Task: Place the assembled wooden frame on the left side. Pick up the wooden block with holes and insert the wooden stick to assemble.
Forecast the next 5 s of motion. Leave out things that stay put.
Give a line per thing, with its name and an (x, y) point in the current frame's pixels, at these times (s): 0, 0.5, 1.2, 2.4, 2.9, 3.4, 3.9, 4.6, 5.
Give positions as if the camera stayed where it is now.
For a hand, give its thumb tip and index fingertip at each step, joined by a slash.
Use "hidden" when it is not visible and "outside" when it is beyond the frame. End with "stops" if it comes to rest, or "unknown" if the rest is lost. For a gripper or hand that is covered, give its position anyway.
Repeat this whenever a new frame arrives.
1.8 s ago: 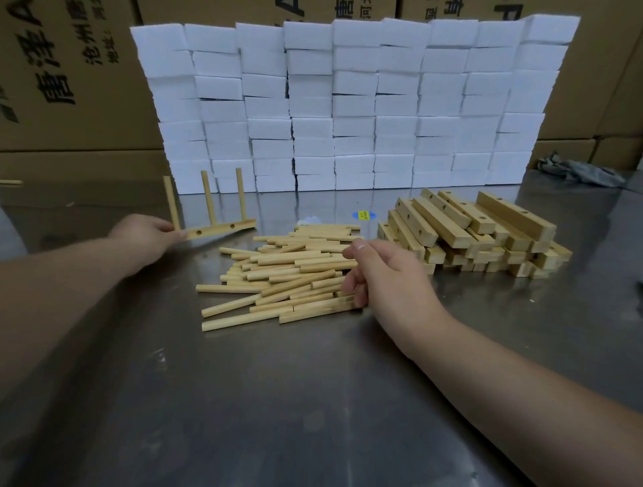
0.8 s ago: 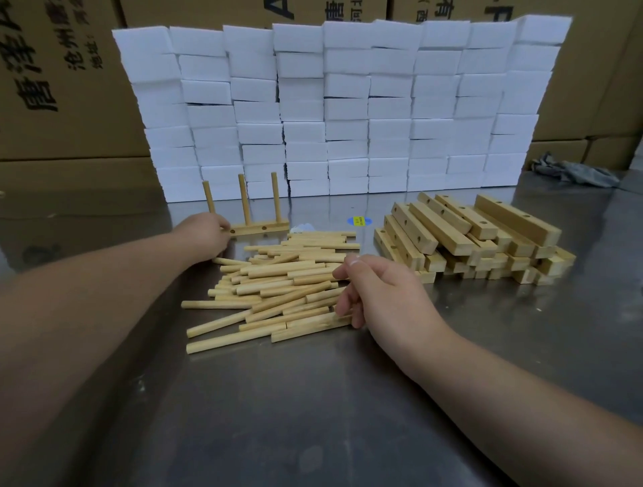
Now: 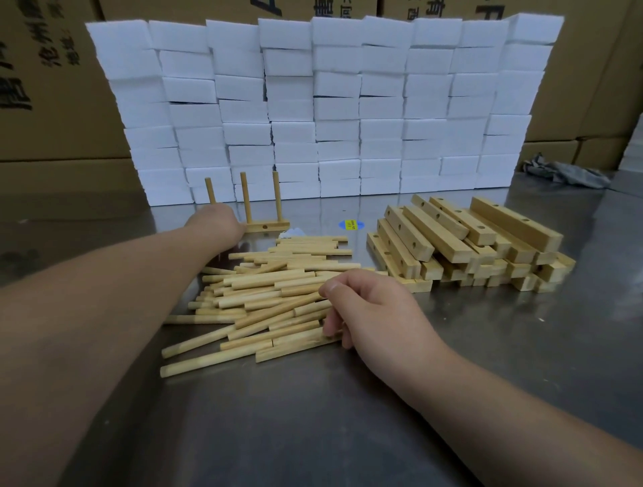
assembled wooden frame with three pegs: (249, 224) (227, 238) stops
wooden block with holes: (409, 234) (412, 231) (318, 158) (386, 253) (397, 261) (380, 302) (366, 318) (370, 313) (352, 329)
round wooden stick: hidden hidden hidden (326, 313) (304, 302) (288, 279) (288, 267) (271, 256) (260, 252)
left hand: (238, 224)/(226, 238) (433, 232)/(431, 209) (275, 142)/(294, 134) (325, 320)/(305, 324) (289, 297)/(282, 316) (262, 260)/(271, 271) (259, 261)/(267, 253) (233, 243)/(242, 242) (228, 237)/(236, 237)
right hand: (325, 277)/(317, 305) (329, 286)/(321, 312) (330, 277)/(318, 294) (406, 215)/(391, 230) (422, 216)/(396, 239) (374, 230)/(345, 269) (352, 254)/(321, 274) (351, 253)/(341, 262) (337, 266)/(319, 283)

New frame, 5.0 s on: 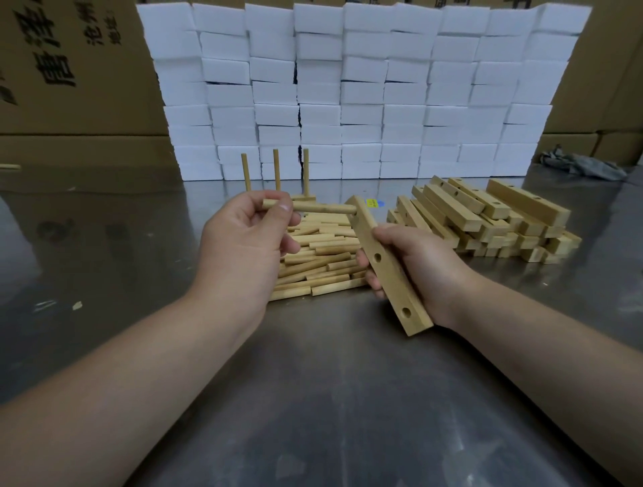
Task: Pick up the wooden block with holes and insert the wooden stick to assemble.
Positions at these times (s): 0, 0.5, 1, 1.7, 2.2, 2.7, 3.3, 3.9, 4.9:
wooden block with holes: (388, 265) (390, 263) (390, 263) (391, 268) (395, 270) (392, 277) (395, 270) (391, 270) (402, 270)
round wooden stick: (309, 207) (311, 211) (315, 220) (314, 225) (315, 228) (318, 225) (317, 233) (320, 223) (317, 219)
left hand: (283, 194)/(292, 192) (289, 205)/(296, 201) (295, 217)/(315, 206) (308, 214)/(323, 222) (309, 221)/(326, 241) (314, 216)/(315, 223) (313, 225)/(329, 247) (308, 205)/(313, 191) (302, 215)/(312, 221)
right hand: (369, 227)/(353, 240) (366, 223)/(355, 199) (364, 223)/(358, 198) (359, 228)/(346, 195) (360, 229)/(345, 191) (357, 230)/(336, 206) (359, 230)/(341, 196) (357, 228)/(338, 204) (371, 224)/(347, 206)

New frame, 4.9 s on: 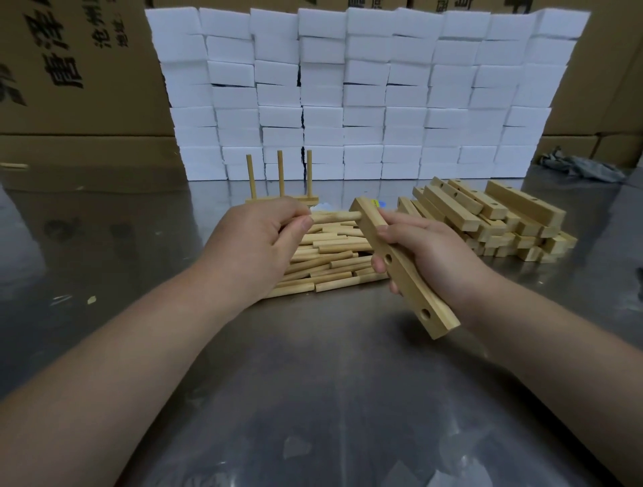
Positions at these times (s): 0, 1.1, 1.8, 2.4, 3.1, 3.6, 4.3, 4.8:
wooden block with holes: (402, 267) (413, 243) (395, 244) (394, 244) (389, 246) (390, 245) (411, 234) (415, 238)
round wooden stick: (321, 218) (378, 176) (340, 183) (336, 185) (323, 192) (329, 187) (367, 171) (377, 178)
round wooden stick: hidden (351, 231) (348, 236) (348, 244) (348, 249) (342, 243) (363, 219) (372, 222)
left hand: (307, 214)/(317, 220) (324, 234)/(323, 239) (333, 231)/(344, 219) (337, 239)/(351, 231) (349, 242)/(359, 257) (327, 215)/(332, 252) (333, 231)/(335, 237) (329, 273)/(328, 277)
right hand: (372, 223)/(350, 206) (418, 204)/(398, 207) (393, 201)/(372, 212) (387, 201)/(365, 211) (379, 205)/(363, 177) (382, 203)/(360, 190) (417, 195)/(396, 191) (421, 201)/(405, 200)

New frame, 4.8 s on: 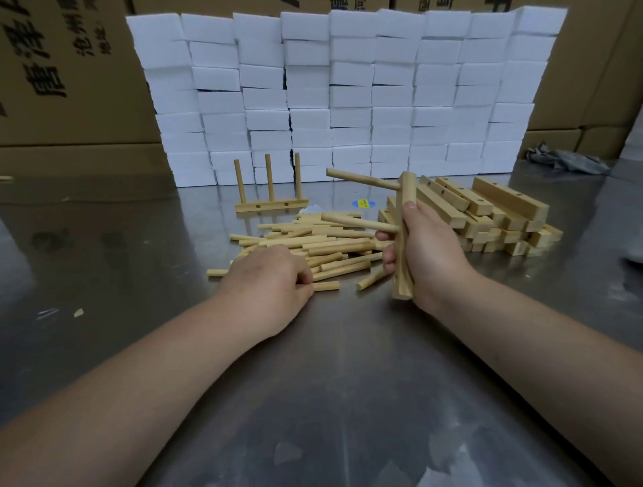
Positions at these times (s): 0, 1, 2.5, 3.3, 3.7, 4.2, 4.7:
wooden block with holes: (403, 237) (398, 239) (387, 234) (386, 245) (388, 242) (386, 248) (394, 236)
round wooden stick: (363, 179) (357, 175) (323, 170) (326, 187) (334, 179) (324, 192) (345, 169)
round wooden stick: (360, 223) (353, 219) (332, 232) (335, 236) (339, 227) (334, 240) (345, 217)
round wooden stick: (313, 287) (353, 284) (353, 296) (352, 297) (347, 284) (352, 298) (347, 276)
left hand: (319, 276)/(318, 280) (353, 288)/(376, 267) (361, 290)/(368, 318) (367, 297)/(353, 321) (365, 294)/(373, 272) (372, 299)/(386, 297) (348, 261)/(347, 263)
right hand: (407, 201)/(391, 200) (401, 202)/(380, 209) (384, 191)/(366, 209) (379, 203)/(361, 222) (382, 202)/(365, 220) (377, 207)/(359, 227) (393, 196)/(371, 218)

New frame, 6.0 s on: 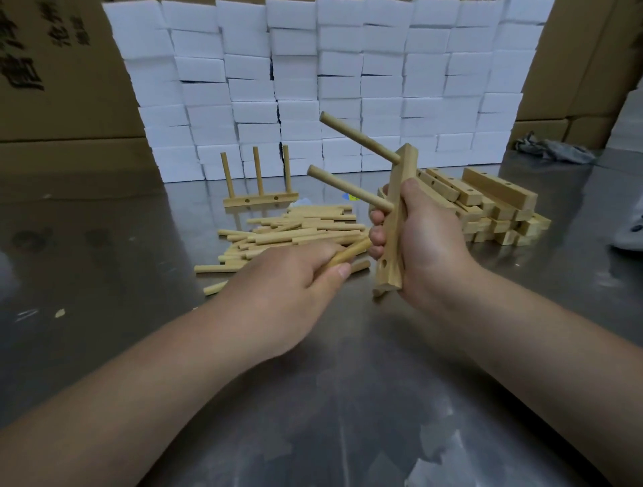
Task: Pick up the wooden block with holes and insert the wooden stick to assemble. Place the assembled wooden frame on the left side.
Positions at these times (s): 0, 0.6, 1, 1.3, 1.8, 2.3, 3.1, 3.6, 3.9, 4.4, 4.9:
wooden block with holes: (396, 218) (382, 223) (372, 223) (380, 220) (389, 221) (408, 214) (325, 201) (309, 211) (309, 210) (318, 229) (237, 191)
round wooden stick: (360, 138) (328, 154) (304, 159) (317, 149) (347, 148) (382, 131) (381, 132) (373, 165) (380, 158) (369, 170) (264, 152)
round wooden stick: (350, 189) (330, 213) (315, 228) (324, 216) (340, 202) (367, 183) (317, 143) (319, 158) (321, 154) (316, 179) (230, 158)
round wooden stick: (339, 258) (348, 283) (347, 290) (355, 284) (338, 264) (354, 243) (254, 147) (262, 147) (262, 149) (263, 184) (195, 164)
left hand: (351, 257)/(356, 276) (353, 281)/(361, 281) (358, 286)/(377, 285) (361, 285)/(350, 289) (301, 203)/(300, 194) (318, 216)/(328, 232) (256, 201)/(253, 178) (242, 198)/(243, 183) (245, 200)/(249, 187) (277, 229)/(268, 221) (212, 194)/(201, 194)
right hand: (399, 179)/(376, 192) (384, 181)/(365, 199) (370, 180)/(355, 201) (378, 175)/(361, 198) (397, 182)/(373, 197) (424, 176)/(390, 188) (352, 188)/(354, 198) (370, 197)/(366, 205) (370, 199)/(360, 207) (374, 202)/(361, 209) (368, 212)/(362, 194)

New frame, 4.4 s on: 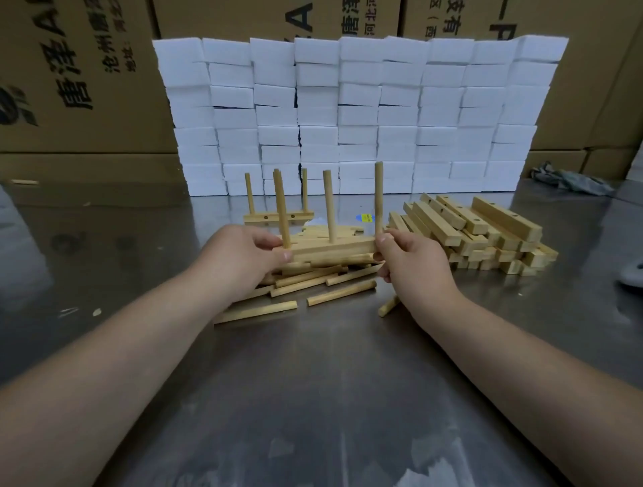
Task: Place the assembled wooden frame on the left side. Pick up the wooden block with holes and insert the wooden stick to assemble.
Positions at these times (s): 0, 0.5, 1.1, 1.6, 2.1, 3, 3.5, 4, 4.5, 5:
wooden block with holes: (330, 250) (257, 208) (282, 218) (289, 218) (295, 218) (290, 216) stops
round wooden stick: (379, 199) (284, 175) (309, 189) (316, 188) (323, 192) (318, 189) stops
round wooden stick: (330, 206) (253, 180) (283, 191) (290, 190) stops
round wooden stick: (282, 208) (222, 184) (250, 193) (257, 194) (265, 194) stops
round wooden stick: (391, 304) (391, 304) (391, 304) (391, 304) (391, 304) (391, 304) (398, 297) (370, 288) (312, 205) (326, 221)
wooden block with holes: (437, 223) (437, 223) (437, 223) (437, 223) (437, 223) (437, 223) (437, 223) (442, 223) (377, 242) (366, 233)
left hand: (292, 247)/(284, 240) (235, 211)/(224, 209) (255, 216)/(245, 213) (261, 219)/(253, 219) (270, 217)/(262, 209) (261, 205)/(252, 200) (419, 331)/(407, 291) (348, 281)/(358, 290) (301, 216)/(312, 224) (324, 235)/(335, 252)
right hand: (382, 227)/(371, 233) (377, 236)/(372, 219) (374, 243)/(364, 239) (371, 245)/(361, 247) (371, 244)/(360, 250) (365, 244)/(356, 251) (409, 229)/(396, 221) (447, 229)/(445, 208) (415, 195)/(414, 211) (371, 214)/(344, 216)

